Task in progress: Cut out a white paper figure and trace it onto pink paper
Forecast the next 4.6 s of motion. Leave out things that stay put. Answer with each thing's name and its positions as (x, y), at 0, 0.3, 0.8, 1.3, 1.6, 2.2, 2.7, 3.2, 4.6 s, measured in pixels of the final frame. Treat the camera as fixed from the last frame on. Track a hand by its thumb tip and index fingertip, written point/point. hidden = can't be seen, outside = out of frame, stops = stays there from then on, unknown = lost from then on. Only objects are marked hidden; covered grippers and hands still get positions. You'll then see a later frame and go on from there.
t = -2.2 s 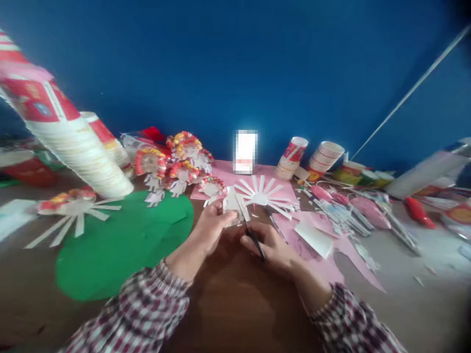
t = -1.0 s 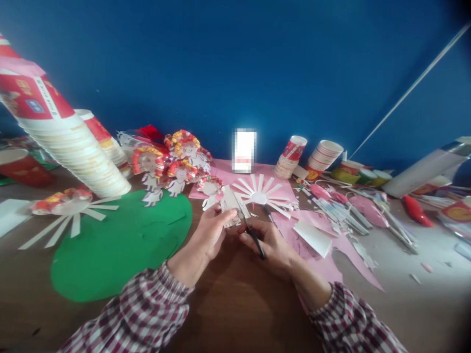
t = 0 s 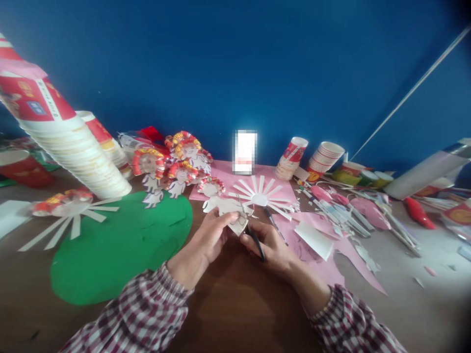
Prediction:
white paper figure cutout: (231, 210) (233, 211) (235, 212) (236, 213) (236, 212) (236, 212) (227, 208) (223, 203) (233, 207)
black-handled scissors: (250, 229) (252, 230) (253, 233) (252, 232) (251, 232) (250, 233) (246, 228) (252, 226) (253, 219)
left hand: (241, 213)/(239, 210) (243, 214)/(244, 214) (244, 213)/(244, 215) (243, 213)/(243, 212) (242, 213)/(242, 212) (243, 212)/(242, 212) (233, 208)/(232, 207) (231, 209)/(231, 209) (241, 218)/(236, 209)
right hand: (242, 241)/(243, 242) (241, 239)/(237, 233) (242, 240)/(235, 229) (240, 237)/(234, 228) (239, 236)/(233, 228) (236, 234)/(234, 230) (235, 238)/(236, 227) (241, 231)/(239, 223) (245, 225)/(244, 214)

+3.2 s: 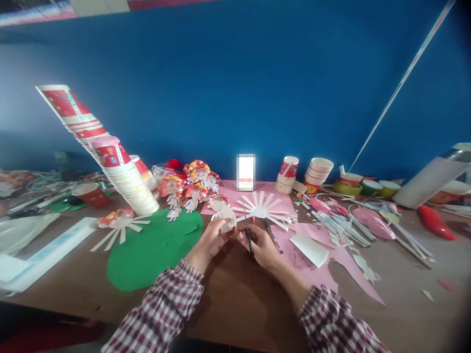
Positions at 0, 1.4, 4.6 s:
black-handled scissors: (248, 234) (250, 229) (250, 222)
left hand: (231, 220)/(232, 220) (238, 227)/(236, 220) (233, 219)/(233, 215)
right hand: (238, 238)/(238, 232) (243, 234)/(243, 225) (242, 233)/(245, 224)

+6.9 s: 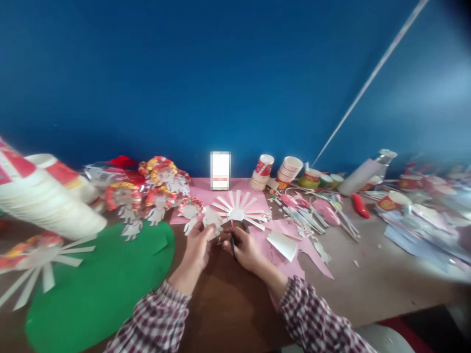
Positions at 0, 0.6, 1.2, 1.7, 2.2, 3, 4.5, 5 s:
right hand: (227, 245)/(226, 234) (226, 247)/(224, 240) (226, 249)/(225, 242) (226, 246)/(225, 241) (226, 248)/(228, 245) (226, 250)/(224, 242) stops

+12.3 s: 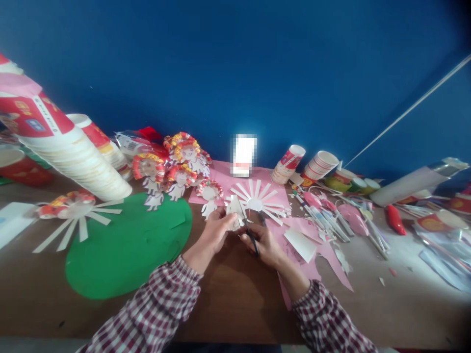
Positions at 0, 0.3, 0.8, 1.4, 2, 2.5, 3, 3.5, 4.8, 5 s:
white paper figure cutout: (235, 211) (235, 211) (234, 214) (235, 216) (235, 216) (235, 216) (235, 219) stops
right hand: (241, 237)/(240, 236) (241, 237)/(240, 236) (241, 239)/(240, 237) (241, 239)/(245, 242) (241, 238)/(244, 242) (241, 238)/(245, 242) (241, 239)/(248, 244) (242, 240)/(250, 244) (243, 240)/(243, 240) (242, 241)/(245, 240)

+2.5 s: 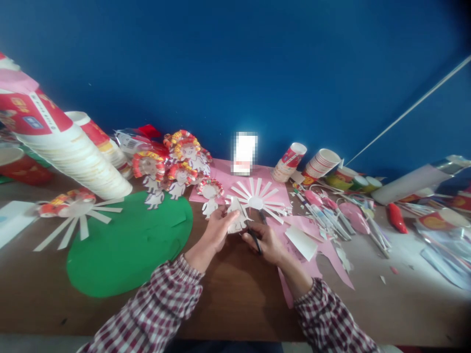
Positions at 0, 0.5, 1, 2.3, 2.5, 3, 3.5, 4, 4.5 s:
white paper figure cutout: (236, 215) (236, 217) (238, 219) (239, 219) (238, 219) (239, 220) (241, 221) (243, 223) (246, 225)
black-handled scissors: (249, 229) (249, 231) (250, 232) (251, 231) (251, 232) (251, 233) (253, 234) (254, 236) (257, 239)

